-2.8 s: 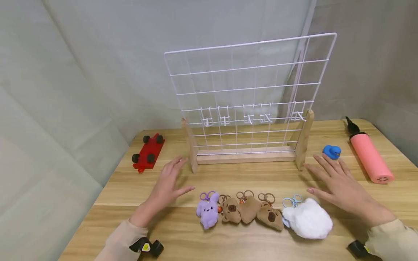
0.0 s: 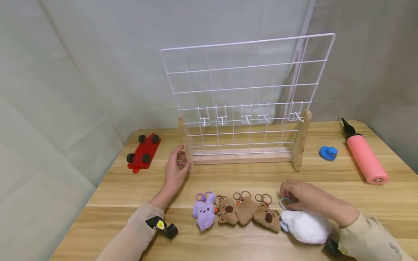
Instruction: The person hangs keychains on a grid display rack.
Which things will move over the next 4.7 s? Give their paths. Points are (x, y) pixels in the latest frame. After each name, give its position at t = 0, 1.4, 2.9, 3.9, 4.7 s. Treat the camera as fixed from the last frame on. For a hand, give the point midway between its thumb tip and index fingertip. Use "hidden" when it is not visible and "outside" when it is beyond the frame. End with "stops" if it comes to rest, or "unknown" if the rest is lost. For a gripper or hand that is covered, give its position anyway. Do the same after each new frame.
white fluffy plush keychain: (306, 226) (307, 225) (299, 207) (295, 177) (292, 149)
right hand: (277, 205) (281, 201) (296, 181) (303, 158) (302, 128)

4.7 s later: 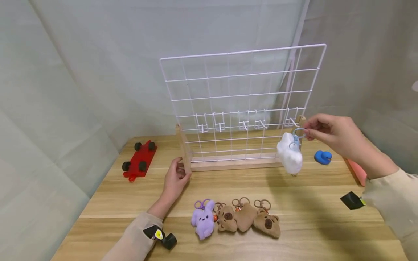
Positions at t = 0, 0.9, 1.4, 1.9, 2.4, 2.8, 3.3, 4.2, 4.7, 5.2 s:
right hand: (298, 133) (295, 127) (293, 126) (295, 126) (301, 125) (302, 129) (298, 149) (278, 187) (268, 195) (263, 202)

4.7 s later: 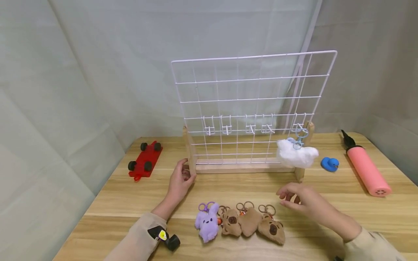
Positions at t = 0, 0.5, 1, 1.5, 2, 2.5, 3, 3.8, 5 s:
brown capybara plush keychain: (271, 228) (271, 228) (271, 228) (271, 229) (272, 229) (272, 229) (273, 230) (273, 200) (271, 165)
right hand: (273, 200) (268, 207) (263, 210) (265, 210) (268, 211) (273, 208) (275, 205) (272, 183) (269, 143)

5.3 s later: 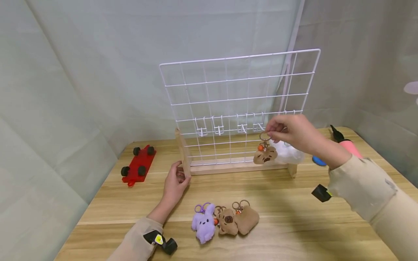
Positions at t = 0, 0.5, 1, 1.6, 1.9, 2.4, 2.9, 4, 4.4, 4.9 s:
right hand: (262, 135) (262, 130) (260, 131) (260, 131) (262, 129) (268, 127) (269, 141) (254, 180) (248, 189) (242, 197)

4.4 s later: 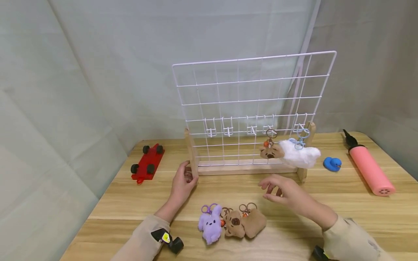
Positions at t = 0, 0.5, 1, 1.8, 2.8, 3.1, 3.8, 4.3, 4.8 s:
brown capybara plush keychain: (254, 223) (254, 223) (254, 223) (254, 223) (255, 223) (255, 223) (258, 218) (261, 205) (260, 190)
right hand: (256, 192) (250, 200) (247, 205) (248, 208) (249, 206) (250, 204) (256, 194) (257, 182) (257, 167)

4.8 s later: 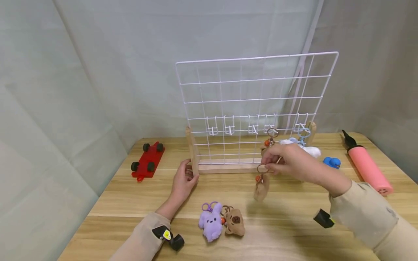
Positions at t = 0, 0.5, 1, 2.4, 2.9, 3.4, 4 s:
brown capybara plush keychain: (261, 188) (258, 172) (257, 157) (251, 151) stops
right hand: (258, 166) (256, 149) (255, 135) (252, 132) (251, 126) (247, 138) (241, 160)

